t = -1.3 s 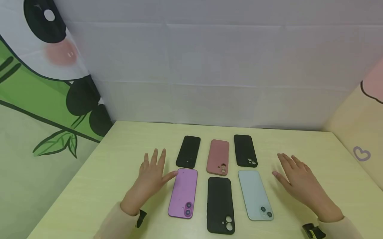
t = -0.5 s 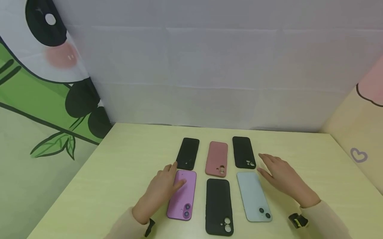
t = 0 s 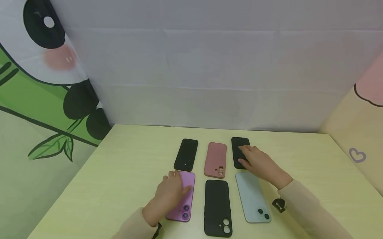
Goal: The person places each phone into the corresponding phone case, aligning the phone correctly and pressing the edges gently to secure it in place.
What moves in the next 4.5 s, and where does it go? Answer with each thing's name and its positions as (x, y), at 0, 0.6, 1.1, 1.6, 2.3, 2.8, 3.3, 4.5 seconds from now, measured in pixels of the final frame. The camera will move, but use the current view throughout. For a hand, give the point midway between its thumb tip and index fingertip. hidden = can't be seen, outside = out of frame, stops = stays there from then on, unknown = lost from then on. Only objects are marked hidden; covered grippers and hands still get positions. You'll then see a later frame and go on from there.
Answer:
right hand: (234, 154) (222, 149) (216, 154) (213, 153) (212, 153) (211, 151) (216, 147) (221, 148)

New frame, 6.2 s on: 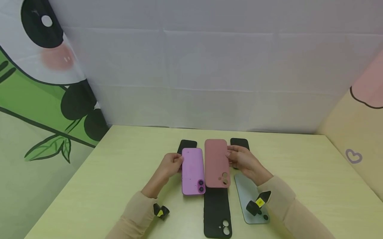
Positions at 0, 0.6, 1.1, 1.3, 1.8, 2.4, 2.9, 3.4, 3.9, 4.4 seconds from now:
purple phone: (193, 171) (195, 169) (196, 170) (197, 170) (197, 172) (198, 173) (200, 177) (199, 178) hidden hidden
pink phone case: (217, 163) (213, 168) (212, 168) (212, 170) (211, 171) (211, 171) (212, 171) (211, 171) (210, 171) (207, 174)
left hand: (179, 158) (182, 156) (185, 156) (187, 156) (190, 158) (193, 158) stops
right hand: (220, 150) (214, 154) (214, 155) (213, 156) (212, 157) (212, 158) (213, 158) (213, 158) (212, 159) (211, 163)

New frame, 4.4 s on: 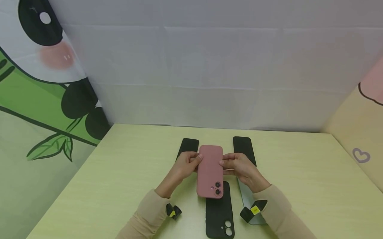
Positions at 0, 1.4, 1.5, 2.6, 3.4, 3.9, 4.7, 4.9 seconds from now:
pink phone case: (210, 171) (221, 152) (222, 152) (217, 154) (219, 152) (219, 151) (216, 149) (215, 152)
left hand: (198, 155) (200, 157) (199, 157) (193, 155) (195, 151) (202, 161) (191, 148) (190, 148)
right hand: (214, 161) (227, 148) (226, 148) (229, 142) (232, 142) (233, 141) (228, 139) (227, 141)

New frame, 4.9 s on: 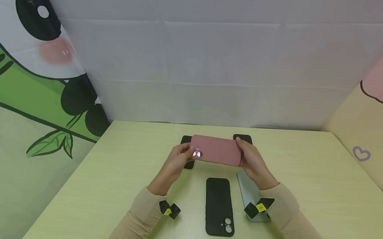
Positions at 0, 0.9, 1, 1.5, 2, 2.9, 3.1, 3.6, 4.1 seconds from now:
pink phone case: (216, 150) (214, 152) (213, 151) (209, 153) (210, 149) (211, 155) (215, 162) (220, 162) (223, 152)
left hand: (191, 146) (189, 144) (187, 143) (182, 140) (188, 143) (193, 149) (198, 152) (205, 155) (210, 162)
right hand: (228, 139) (225, 146) (224, 146) (219, 156) (220, 153) (215, 157) (215, 153) (220, 147) (226, 139)

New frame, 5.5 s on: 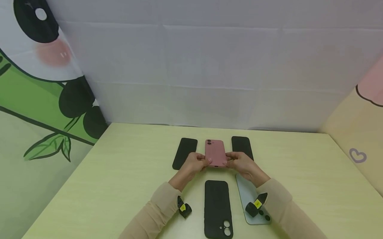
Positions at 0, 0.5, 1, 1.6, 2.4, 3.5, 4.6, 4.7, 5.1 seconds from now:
left hand: (205, 160) (204, 164) (203, 166) (202, 170) (196, 160) (182, 157) stops
right hand: (219, 158) (218, 161) (218, 163) (218, 164) (218, 164) (215, 185) (213, 195) stops

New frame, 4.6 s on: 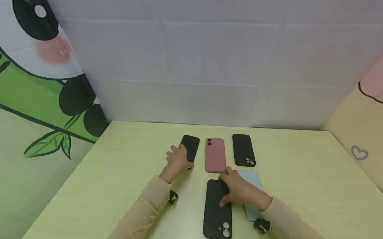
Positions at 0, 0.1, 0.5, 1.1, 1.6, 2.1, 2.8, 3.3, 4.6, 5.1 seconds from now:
black phone: (189, 150) (189, 150) (189, 150) (190, 152) (188, 155) (185, 160) (186, 161) (186, 161) (195, 165) (196, 171)
black phone case: (218, 208) (217, 209) (217, 209) (218, 210) (216, 212) (211, 216) (212, 212) (212, 207) (218, 183) (218, 180)
left hand: (183, 155) (182, 154) (182, 154) (183, 155) (175, 153) (173, 155) (174, 159) (174, 156) (182, 160) (185, 166)
right hand: (214, 192) (214, 193) (214, 193) (214, 192) (212, 187) (211, 186) (211, 189) (213, 186) (226, 164) (227, 161)

